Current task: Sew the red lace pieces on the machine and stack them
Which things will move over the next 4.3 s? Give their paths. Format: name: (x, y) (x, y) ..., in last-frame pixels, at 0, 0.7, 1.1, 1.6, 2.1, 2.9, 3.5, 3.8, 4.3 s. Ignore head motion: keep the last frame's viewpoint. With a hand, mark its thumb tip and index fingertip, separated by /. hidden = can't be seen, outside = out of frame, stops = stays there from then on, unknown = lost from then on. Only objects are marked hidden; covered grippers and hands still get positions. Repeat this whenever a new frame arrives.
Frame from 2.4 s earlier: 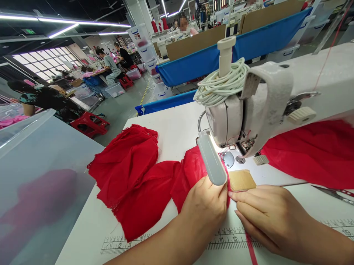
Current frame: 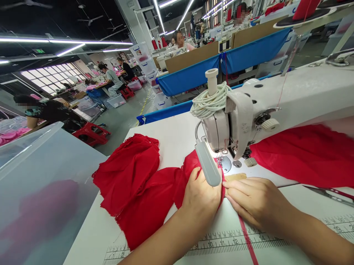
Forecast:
round red fabric piece: (194, 175) (195, 175) (195, 176) (195, 176) (201, 190) (200, 186) (198, 182) stops
narrow red fabric strip: (243, 228) (244, 228) (244, 227) (242, 222) (243, 222) (241, 219) (239, 211) (238, 207) (239, 208)
left hand: (210, 180)/(217, 180) (214, 180)/(218, 182) (217, 181)/(219, 190) (220, 183)/(220, 188) (215, 177)/(220, 181) (221, 179)/(225, 172) (219, 178)/(222, 178) stops
right hand: (233, 192)/(231, 203) (232, 192)/(229, 200) (232, 192)/(230, 200) (231, 190)/(227, 196) (233, 190)/(222, 191) (234, 189)/(225, 191) (235, 184)/(224, 184) (235, 185)/(223, 185) (235, 186)/(225, 187)

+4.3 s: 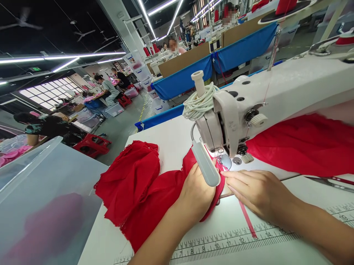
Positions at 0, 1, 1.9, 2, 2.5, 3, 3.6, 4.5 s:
round red fabric piece: (199, 183) (199, 182) (199, 181) (200, 181) (217, 211) (222, 213) (216, 214) (215, 221)
narrow red fabric strip: (242, 205) (241, 202) (241, 204) (242, 206) (255, 233) (260, 233) (268, 250) (252, 220)
left hand: (218, 175)/(221, 178) (217, 174)/(223, 171) (217, 177)/(216, 184) (217, 178)/(216, 181) (228, 264)/(241, 242) (217, 212)/(213, 184) (179, 201)/(193, 191) (236, 208)/(237, 214)
right hand: (236, 184)/(226, 186) (236, 183)/(225, 185) (235, 184)/(230, 190) (233, 184)/(233, 192) (256, 235)/(259, 234) (276, 260)/(271, 259) outside/(282, 258) outside

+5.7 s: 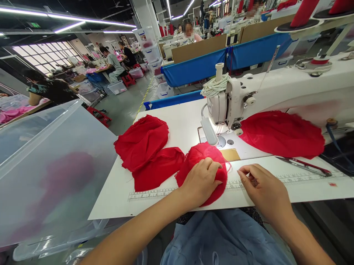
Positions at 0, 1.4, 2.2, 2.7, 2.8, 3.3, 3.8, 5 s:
round red fabric piece: (202, 174) (202, 176) (202, 176) (202, 175) (202, 175) (204, 180) (203, 182) (202, 183)
red-handled thread snips: (304, 166) (250, 179) (246, 187) (295, 174) (298, 173) (300, 169) stops
left hand: (218, 181)/(220, 171) (227, 168)/(224, 173) (228, 167)/(225, 171) (252, 234)/(248, 230) (218, 177)/(221, 182) (215, 149)/(210, 154) (216, 145)/(211, 153) (210, 143)/(210, 149)
right hand: (239, 172)/(239, 177) (247, 182)/(238, 173) (242, 186)/(233, 183) (294, 175)/(288, 167) (296, 176)/(292, 166) (225, 195)/(218, 193) (227, 197)/(219, 193) (225, 203)/(220, 194)

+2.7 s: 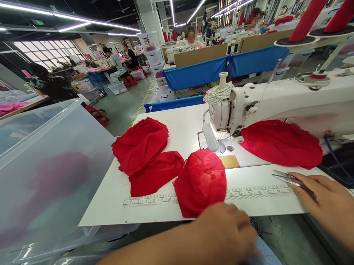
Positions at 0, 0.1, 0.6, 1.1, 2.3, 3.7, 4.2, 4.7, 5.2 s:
round red fabric piece: (201, 183) (201, 183) (203, 187) (202, 189) (201, 189) (199, 193) stops
left hand: (252, 246)/(248, 242) (218, 184)/(221, 189) (215, 155)/(211, 160) (216, 151)/(212, 159) (211, 149)/(210, 154) (212, 158)/(214, 161) stops
right hand: (294, 185)/(288, 177) (296, 186)/(291, 175) (225, 203)/(217, 201) (227, 206)/(218, 201) (225, 212)/(219, 202) (216, 159)/(214, 161) (216, 160)/(217, 162) stops

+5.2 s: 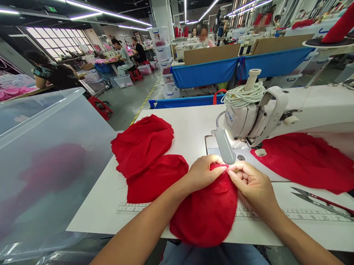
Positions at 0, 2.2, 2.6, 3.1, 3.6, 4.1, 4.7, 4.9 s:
round red fabric piece: (206, 208) (207, 198) (207, 198) (207, 198) (208, 197) (209, 196) (209, 191) (209, 190)
right hand: (229, 171)/(228, 175) (247, 173)/(231, 171) (245, 174)/(230, 172) (244, 174)/(230, 172) (244, 173)/(230, 172) (243, 173)/(228, 169) (244, 173)/(228, 166) (245, 173)/(227, 165)

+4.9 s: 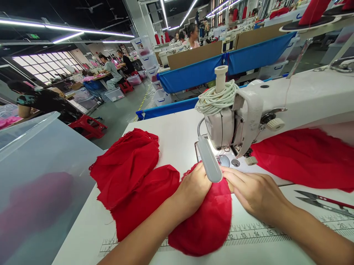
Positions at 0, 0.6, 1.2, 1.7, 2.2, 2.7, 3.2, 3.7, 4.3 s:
left hand: (213, 174)/(219, 176) (213, 170)/(221, 169) (215, 170)/(219, 173) (213, 170)/(217, 175) (215, 169)/(218, 173) (213, 169)/(217, 174) (216, 181)/(219, 175) (229, 197)/(223, 174) (224, 189)/(221, 175)
right hand: (242, 184)/(221, 176) (239, 182)/(221, 176) (239, 181)/(221, 176) (239, 181)/(221, 176) (239, 181)/(222, 177) (241, 179)/(224, 174) (243, 193)/(228, 195) (244, 191)/(229, 191) (244, 190)/(228, 191)

